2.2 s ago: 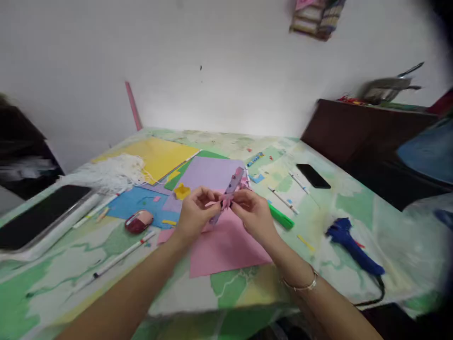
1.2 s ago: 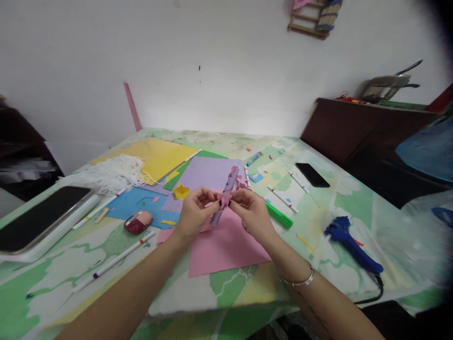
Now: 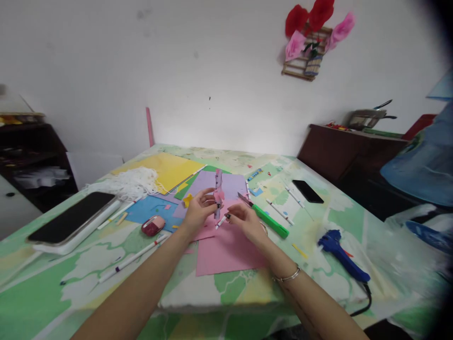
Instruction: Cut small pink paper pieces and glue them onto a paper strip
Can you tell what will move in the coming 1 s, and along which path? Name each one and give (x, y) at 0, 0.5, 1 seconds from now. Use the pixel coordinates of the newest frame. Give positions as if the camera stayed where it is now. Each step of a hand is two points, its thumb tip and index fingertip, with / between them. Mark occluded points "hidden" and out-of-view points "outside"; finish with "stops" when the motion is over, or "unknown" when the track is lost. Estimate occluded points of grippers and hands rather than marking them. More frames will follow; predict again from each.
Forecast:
right hand: (228, 216)/(230, 211) (223, 220)/(224, 215) (220, 221)/(225, 218)

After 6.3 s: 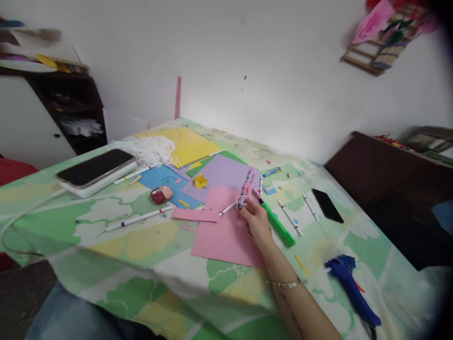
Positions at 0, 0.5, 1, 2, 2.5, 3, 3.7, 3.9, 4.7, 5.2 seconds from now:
decorated lilac paper strip: (247, 187) (239, 188) (231, 176) (236, 195) (234, 191) (236, 193) (231, 183) (230, 182) (235, 181) (242, 179)
right hand: (238, 208)/(239, 200) (235, 207)/(238, 203) (221, 196)/(225, 194) (245, 188)/(245, 186) (241, 192)/(240, 188) (238, 195)/(241, 194) (238, 201)/(240, 190) (231, 202)/(235, 191) (232, 201)/(237, 191) (238, 199)/(243, 190)

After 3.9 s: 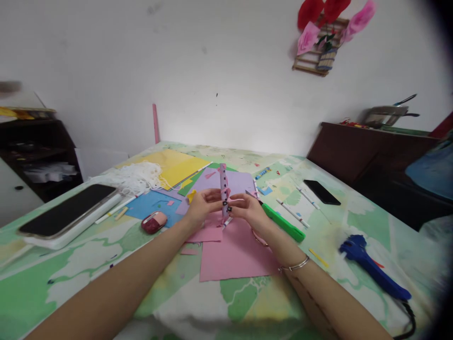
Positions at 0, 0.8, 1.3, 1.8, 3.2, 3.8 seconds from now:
decorated lilac paper strip: (224, 191) (230, 188) (235, 185) (237, 188) (232, 193) (232, 193)
plain pink paper strip: (202, 235) (202, 235) (199, 238) (196, 232) (212, 203) (217, 204)
left hand: (229, 202)/(226, 192) (226, 206)/(224, 195) (209, 244)/(215, 228) (214, 225)/(211, 222) (212, 192)/(212, 190) (218, 192)/(218, 191)
right hand: (230, 210)/(232, 198) (231, 210)/(234, 198) (236, 206)/(239, 196) (237, 206)/(239, 200) (274, 176)/(255, 183) (242, 195)/(235, 193)

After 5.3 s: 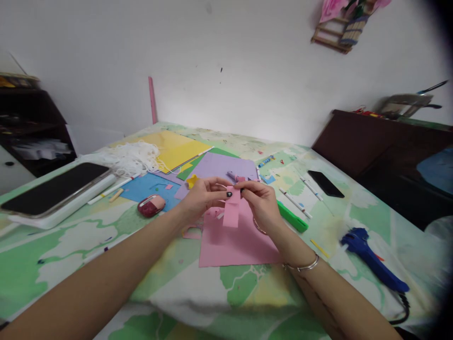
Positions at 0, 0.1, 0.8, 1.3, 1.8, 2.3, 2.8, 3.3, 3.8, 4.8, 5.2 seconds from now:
plain pink paper strip: (232, 206) (231, 205) (230, 206) (230, 208) (230, 213) (230, 218) (228, 218) (232, 212) (220, 192) (207, 180) (205, 180)
green utility knife: (290, 216) (290, 216) (290, 216) (290, 216) (290, 216) (290, 216) (290, 216) (290, 216) (290, 216) (260, 195) (251, 188)
left hand: (233, 192)/(233, 185) (233, 194)/(232, 185) (232, 188)/(231, 191) (233, 190)/(231, 190) (233, 193)/(229, 196) (232, 199)/(226, 201) (226, 202)/(226, 205) (222, 196)/(224, 197) (228, 189)/(227, 191) (215, 174)/(216, 178) (212, 171)/(213, 178)
right hand: (242, 193)/(238, 188) (243, 191)/(238, 186) (236, 189)/(234, 190) (236, 191)/(233, 193) (235, 195)/(232, 197) (234, 198)/(232, 201) (237, 204)/(235, 212) (242, 197)/(239, 204) (269, 174)/(266, 179) (257, 195)/(258, 197) (249, 199)/(260, 201)

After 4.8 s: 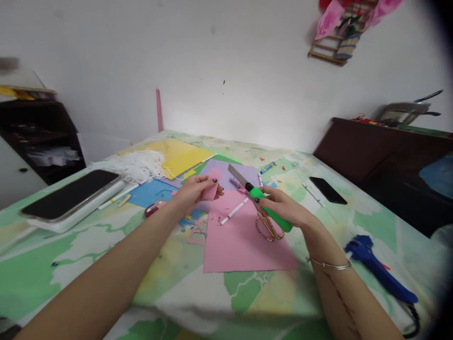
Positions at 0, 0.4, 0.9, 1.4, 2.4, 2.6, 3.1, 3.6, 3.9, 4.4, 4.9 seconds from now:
plain pink paper strip: (212, 186) (209, 186) (211, 188) (216, 193) (216, 199) (215, 199) (215, 197) (212, 200) (214, 203) hidden hidden
green utility knife: (263, 201) (253, 195) (254, 195) (252, 195) (246, 196) (247, 196) (252, 195) (285, 197) (294, 211) stops
left hand: (218, 181)/(219, 185) (216, 178)/(217, 185) (219, 180)/(220, 188) (225, 187)/(226, 194) (229, 190)/(229, 198) (230, 190)/(228, 199) (229, 191)/(227, 199) (227, 191)/(223, 200) (230, 196)/(224, 207) (228, 193)/(220, 191) (234, 196)/(230, 190)
right hand: (259, 201)/(260, 203) (252, 205)/(262, 207) (252, 206)/(263, 208) (248, 203)/(256, 202) (245, 202)/(250, 199) (247, 202)/(250, 198) (253, 198)/(254, 197) (278, 196)/(290, 204) (259, 191)/(257, 191) (247, 193)/(244, 193) (241, 202)/(235, 195)

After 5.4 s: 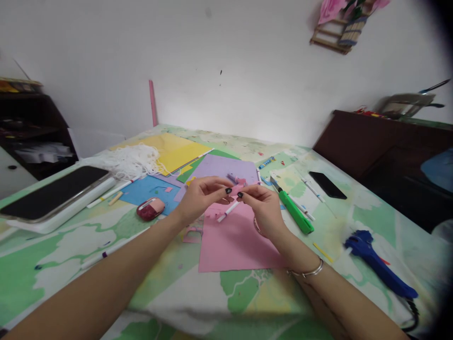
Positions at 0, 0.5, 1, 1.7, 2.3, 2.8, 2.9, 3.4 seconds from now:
small pink paper piece: (234, 191) (234, 192) (234, 192) (233, 194) stops
left hand: (233, 193)/(235, 188) (234, 195)/(228, 183) (234, 194)/(229, 189) (235, 195)/(232, 194) (238, 200)/(233, 199) stops
right hand: (240, 195)/(240, 192) (239, 196)/(244, 192) (240, 194)/(243, 191) (239, 195)/(241, 192) (238, 197)/(237, 198) stops

